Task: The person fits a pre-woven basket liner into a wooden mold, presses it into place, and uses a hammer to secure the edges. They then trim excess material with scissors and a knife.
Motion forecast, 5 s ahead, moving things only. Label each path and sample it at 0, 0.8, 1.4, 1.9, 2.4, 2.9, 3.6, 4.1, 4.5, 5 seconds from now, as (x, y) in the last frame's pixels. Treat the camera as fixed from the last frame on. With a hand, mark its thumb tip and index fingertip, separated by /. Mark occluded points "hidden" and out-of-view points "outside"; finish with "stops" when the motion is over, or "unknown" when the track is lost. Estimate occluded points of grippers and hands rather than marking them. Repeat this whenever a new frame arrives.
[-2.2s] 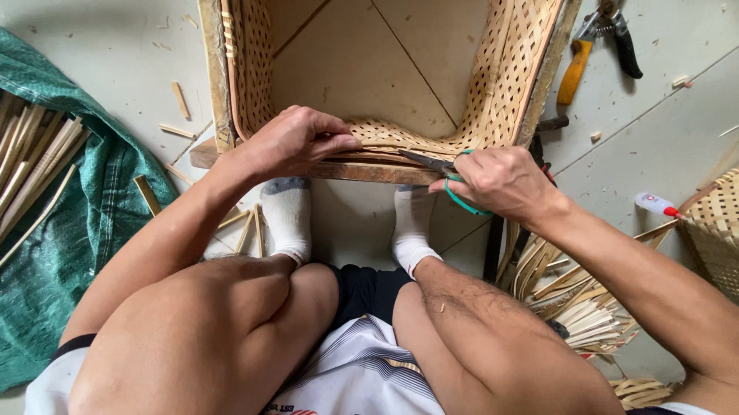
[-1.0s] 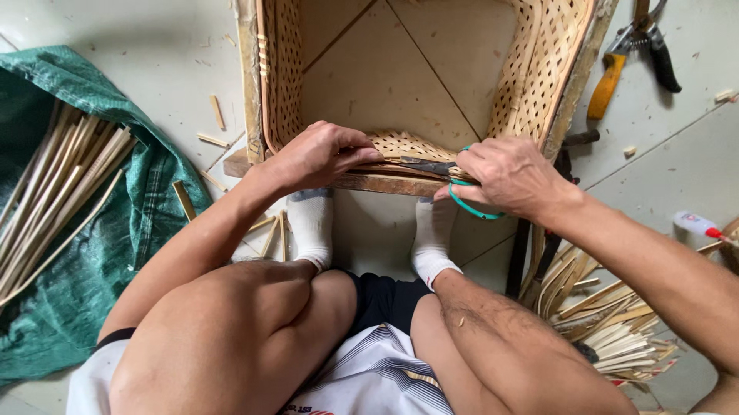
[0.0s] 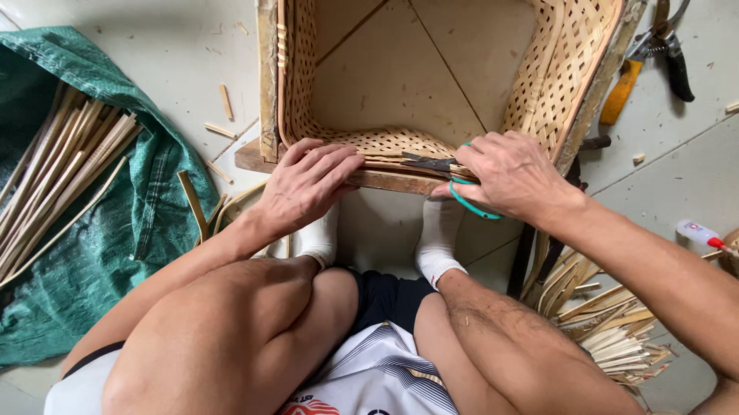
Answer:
green-handled scissors: (454, 172) (436, 166) (431, 174) (424, 171) (425, 176) (616, 137) (520, 281) (513, 279) stops
left hand: (351, 186)/(360, 154) (351, 187)/(359, 152) (352, 189)/(360, 155) (346, 189)/(348, 148) (345, 191)/(348, 155) (391, 189)/(419, 158) (419, 201)/(441, 180) (410, 188)/(415, 168) (408, 202)/(426, 179) (383, 189)/(387, 169)
right hand: (439, 194)/(471, 165) (422, 196)/(453, 161) (416, 199)/(449, 165) (409, 198)/(436, 165) (412, 197)/(446, 170) (575, 151)/(620, 154) (496, 300)/(510, 302) (611, 324)/(635, 314) (437, 224)/(442, 185) (439, 198)/(444, 175)

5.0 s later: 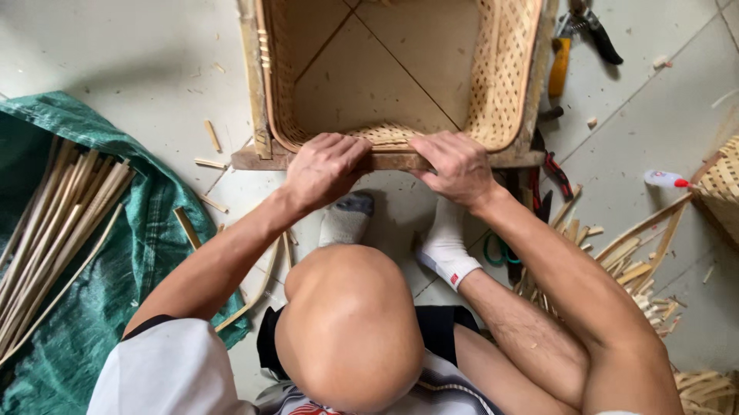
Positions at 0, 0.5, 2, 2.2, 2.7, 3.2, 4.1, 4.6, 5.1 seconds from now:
long wooden-handled knife: (543, 213) (543, 213) (598, 218) (532, 221) (552, 192) (540, 195) (455, 219) (378, 180) (379, 165)
left hand: (362, 170)/(362, 150) (349, 166)/(361, 132) (419, 177)/(430, 132) (417, 176)/(430, 131) (418, 174)/(435, 135) (421, 170)/(425, 145) (303, 189)/(288, 133) (301, 179)/(299, 138) (305, 176)/(312, 135)
right hand: (416, 169)/(416, 142) (438, 181)/(442, 130) (566, 205)/(581, 172) (492, 208)/(493, 172) (496, 176)/(497, 163) (494, 189)/(487, 159) (418, 220)/(402, 176) (326, 184)/(316, 153) (315, 162)/(310, 140)

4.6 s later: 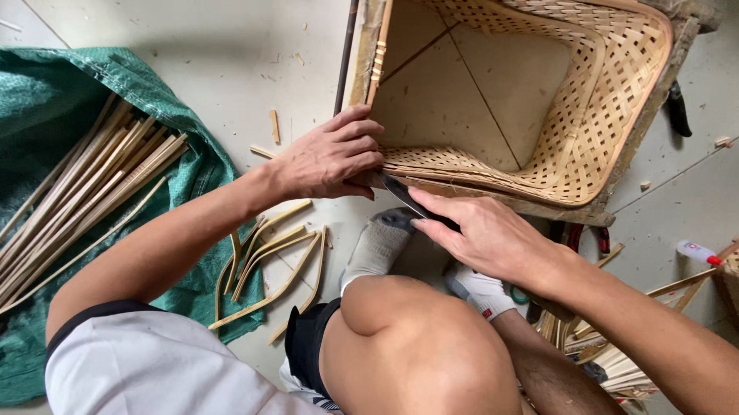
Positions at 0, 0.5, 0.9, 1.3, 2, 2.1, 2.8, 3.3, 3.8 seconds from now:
long wooden-handled knife: (479, 240) (488, 228) (495, 235) (491, 236) (503, 176) (526, 119) (451, 33) (324, 53) (625, 36)
left hand: (371, 199)/(382, 157) (374, 196)/(396, 157) (371, 210)/(351, 98) (366, 200)/(330, 109) (374, 172)/(330, 107) (373, 166)/(324, 101) (384, 153)/(297, 120) (389, 154)/(311, 122) (430, 201)/(390, 146)
right hand: (421, 228)/(411, 188) (417, 204)/(406, 172) (429, 214)/(424, 187) (424, 217)/(417, 188) (473, 182)/(434, 142) (475, 152)/(430, 123) (412, 109)/(412, 81) (368, 132)/(360, 100) (514, 59)/(512, 57)

